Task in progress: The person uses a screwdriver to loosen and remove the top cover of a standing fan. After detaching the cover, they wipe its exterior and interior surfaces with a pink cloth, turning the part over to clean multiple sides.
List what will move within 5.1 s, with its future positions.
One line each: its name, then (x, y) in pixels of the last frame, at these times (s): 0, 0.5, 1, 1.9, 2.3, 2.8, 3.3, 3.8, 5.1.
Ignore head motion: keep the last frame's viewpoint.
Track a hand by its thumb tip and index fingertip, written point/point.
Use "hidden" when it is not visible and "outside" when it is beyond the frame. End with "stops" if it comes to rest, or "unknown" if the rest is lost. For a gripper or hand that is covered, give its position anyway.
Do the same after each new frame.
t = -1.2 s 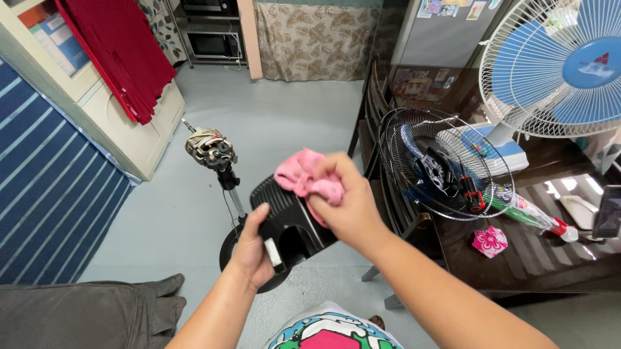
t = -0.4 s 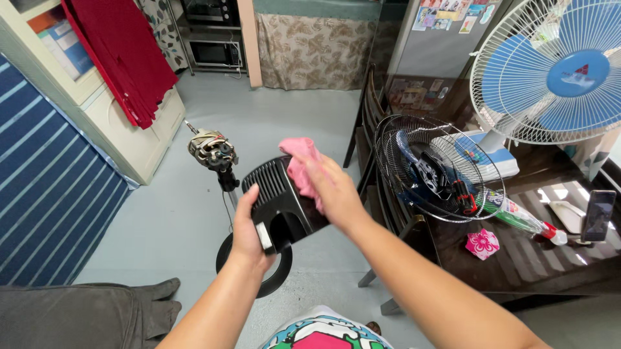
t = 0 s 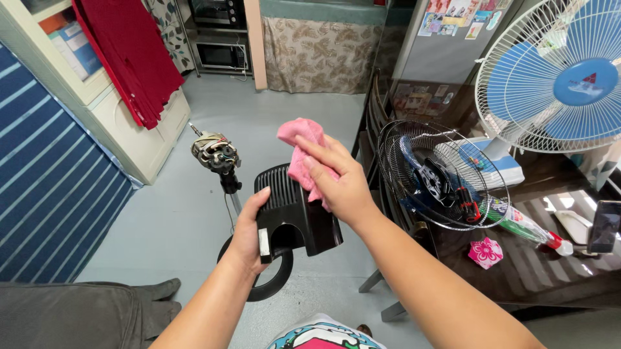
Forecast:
black plastic fan motor cover: (294, 213) (284, 183) (332, 168) (294, 188) (300, 201) (289, 195) (280, 182) (311, 213) (368, 174)
pink cloth: (305, 153) (326, 170) (365, 144) (324, 159) (318, 154) (309, 165) (335, 177) (313, 176) (447, 186)
left hand: (266, 188)/(295, 190) (241, 172)/(274, 166) (280, 169)/(293, 173) (261, 183)/(287, 183) (262, 187)/(294, 187) (260, 183)/(289, 194) (252, 185)/(281, 173) (329, 224)/(302, 161) (356, 165)/(361, 174)
right hand: (309, 166)/(299, 143) (327, 162)/(312, 149) (360, 165)/(355, 137) (329, 178)/(320, 168) (328, 174)/(332, 164) (313, 180)/(311, 145) (338, 187)/(329, 162) (317, 184)/(306, 165) (461, 176)/(448, 175)

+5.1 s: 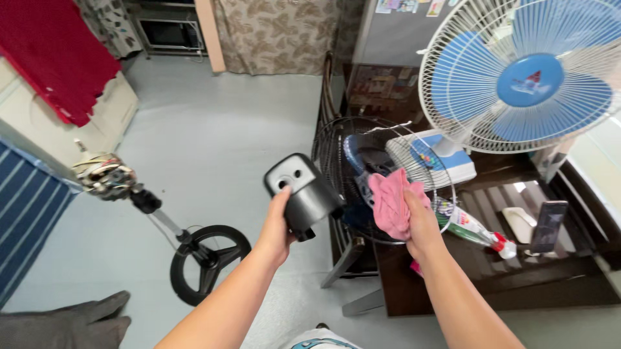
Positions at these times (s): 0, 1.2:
black plastic fan motor cover: (304, 195) (398, 214)
pink cloth: (395, 202) (411, 298)
left hand: (286, 188)/(300, 192) (378, 216)/(363, 193)
right hand: (408, 192)/(397, 189) (398, 321)/(413, 280)

